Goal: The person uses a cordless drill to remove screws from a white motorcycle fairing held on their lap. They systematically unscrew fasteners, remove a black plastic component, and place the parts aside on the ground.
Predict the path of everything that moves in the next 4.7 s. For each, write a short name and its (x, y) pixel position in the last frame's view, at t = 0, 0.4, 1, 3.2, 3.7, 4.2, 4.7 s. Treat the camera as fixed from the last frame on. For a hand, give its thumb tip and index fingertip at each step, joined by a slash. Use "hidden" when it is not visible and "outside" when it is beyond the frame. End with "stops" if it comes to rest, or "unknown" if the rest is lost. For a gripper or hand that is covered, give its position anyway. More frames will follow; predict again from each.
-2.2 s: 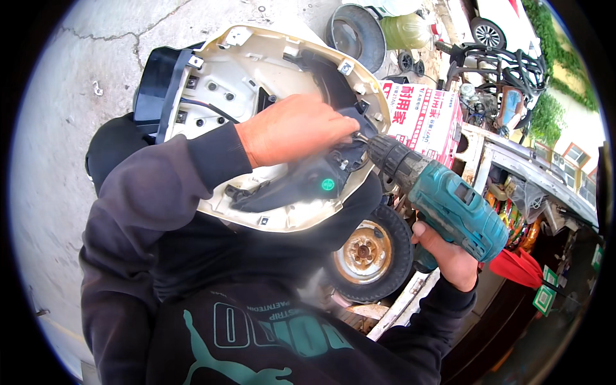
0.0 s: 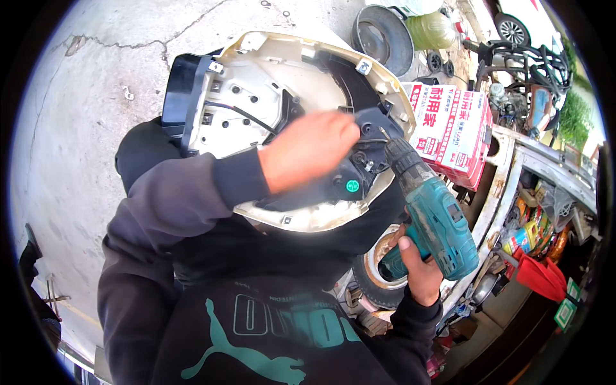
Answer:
teal cordless drill: (433, 217) (350, 186) (340, 181) (341, 176) (337, 174) (339, 217) (421, 186)
left hand: (335, 152)/(345, 136) (336, 178)/(343, 157) (339, 192)/(341, 161) (336, 201)/(332, 166) (317, 141)/(313, 139) (320, 123)/(319, 116) (331, 103)/(331, 100)
right hand: (399, 239)/(410, 213) (351, 215)/(367, 172) (332, 203)/(339, 181) (320, 197)/(324, 187) (319, 196)/(327, 178) (321, 228)/(330, 216) (425, 191)/(412, 170)

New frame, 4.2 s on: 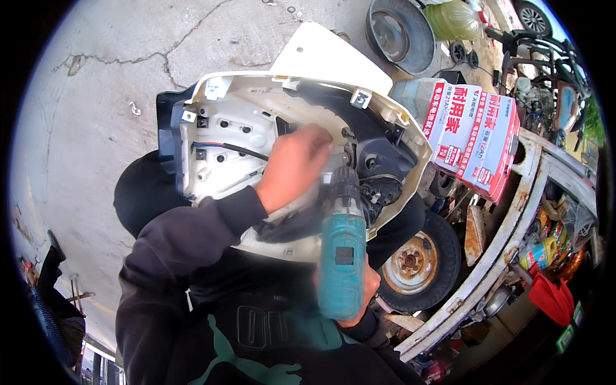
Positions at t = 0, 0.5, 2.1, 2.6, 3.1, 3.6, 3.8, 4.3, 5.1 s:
teal cordless drill: (343, 250) (437, 208) (436, 199) (436, 217) (446, 231) (445, 233) (446, 230) (443, 234) (399, 276)
left hand: (326, 146)/(325, 136) (341, 118)/(341, 113) (221, 179)/(231, 175) (227, 213)/(248, 228) (304, 275)/(313, 274) (308, 267)/(315, 268) (309, 270)/(318, 271) (275, 254)/(283, 254) (268, 263)/(278, 234)
right hand: (324, 261)/(333, 251) (440, 214)/(428, 190) (422, 208)/(418, 182) (427, 223)/(423, 198) (443, 241)/(451, 228) (445, 243)/(451, 228) (446, 245)/(451, 230) (447, 245)/(450, 231) (372, 296)/(384, 269)

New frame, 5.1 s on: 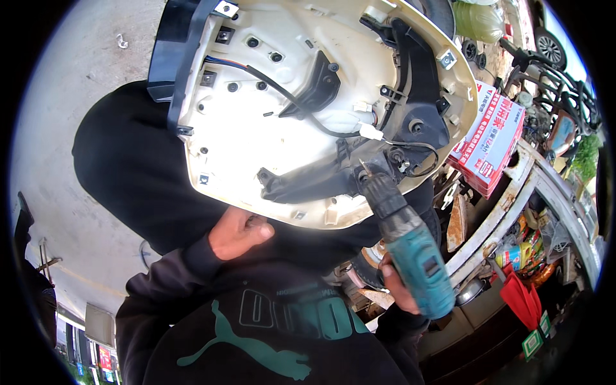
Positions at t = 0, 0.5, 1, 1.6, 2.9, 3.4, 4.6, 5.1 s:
teal cordless drill: (412, 252) (371, 242) (389, 250) (386, 255) (393, 246) (335, 259) (207, 259) (203, 238)
white motorcycle fairing with black inserts: (318, 108) (315, 106) (316, 100) (333, 104) stops
left hand: (270, 227)/(279, 193) (285, 212)/(288, 186) (286, 218)/(288, 195) (313, 293)/(294, 274) (402, 303)/(373, 273) (348, 297)/(316, 302) (218, 298)/(211, 236) (207, 276)/(198, 209)
right hand: (382, 271)/(396, 243) (344, 263)/(350, 248) (340, 255)/(353, 228) (377, 293)/(345, 221) (379, 226)/(339, 215) (292, 257)/(259, 262) (511, 170)/(500, 163) (510, 170)/(500, 156)

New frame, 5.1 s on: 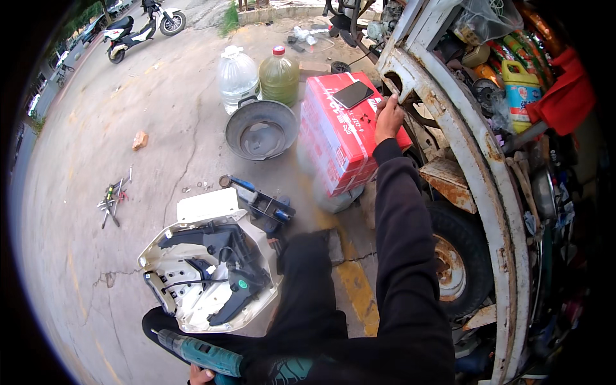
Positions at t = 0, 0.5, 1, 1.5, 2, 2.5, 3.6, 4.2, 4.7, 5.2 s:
teal cordless drill: (206, 355) (209, 354) (223, 369) (254, 356) (207, 343) (210, 331) (218, 322) stops
left hand: (208, 370)/(205, 345) (215, 370)/(213, 347) outside/(231, 357) (269, 380)/(253, 347) (204, 352)/(193, 329) (202, 337)/(198, 318) (202, 321)/(203, 308) (203, 321)/(205, 306) (203, 320)/(205, 304) (204, 316)/(205, 302)
right hand: (395, 93)/(377, 107) (410, 105)/(391, 103) (309, 300)/(290, 261) (260, 375)/(258, 338) (254, 319)/(252, 277) (274, 261)/(290, 234) (272, 256)/(289, 231) stops

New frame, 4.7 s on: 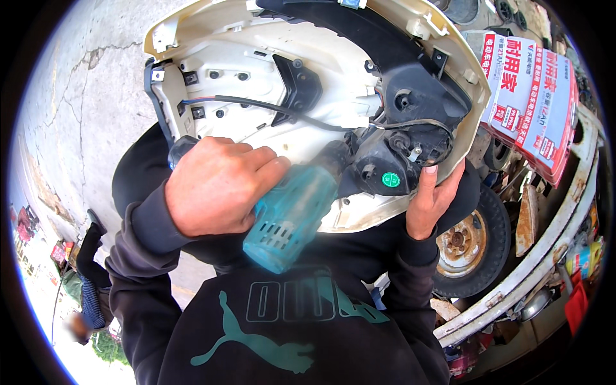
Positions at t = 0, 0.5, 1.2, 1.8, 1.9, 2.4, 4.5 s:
teal cordless drill: (292, 212) (286, 208) (293, 213) (291, 212) (290, 211) (289, 213) (262, 299)
left hand: (253, 194)/(275, 167) (257, 185)/(272, 160) (261, 188)/(266, 169) (259, 185)/(267, 169) (259, 184)/(267, 169) (258, 186)/(265, 171) (247, 284)/(257, 260)
right hand: (429, 161)/(458, 139) (439, 166)/(457, 142) (448, 167)/(453, 141) (446, 167)/(454, 141) (445, 167)/(454, 141) (443, 166)/(455, 142) (400, 233)/(360, 203)

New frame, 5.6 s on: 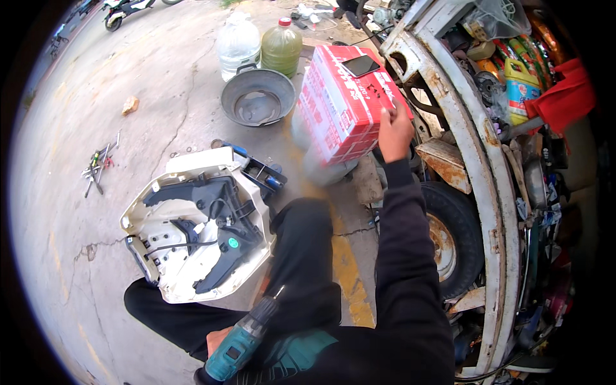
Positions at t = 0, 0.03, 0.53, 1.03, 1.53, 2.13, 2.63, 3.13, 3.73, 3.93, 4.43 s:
teal cordless drill: (241, 343) (240, 343) (316, 301) (338, 298) (341, 226) (337, 213) (333, 218) (335, 219) (339, 217) (338, 216) (341, 222)
left hand: (246, 342)/(248, 338) (246, 341)/(249, 337) (329, 312)/(305, 274) (322, 326)/(299, 282) (264, 306)/(243, 282) (204, 280)/(203, 265) (210, 296)/(208, 290) (211, 309)/(207, 299) (226, 311)/(210, 302) (224, 310)/(210, 303) (217, 303)/(206, 302)
right hand: (379, 114)/(385, 105) (376, 125)/(381, 115) (324, 350)/(311, 288) (325, 338)/(312, 287) (340, 240)/(316, 205) (343, 226)/(320, 192) (344, 233)/(320, 197) (347, 237)/(326, 199) (355, 239)/(331, 201) (356, 238)/(332, 199) (360, 241)/(334, 204)

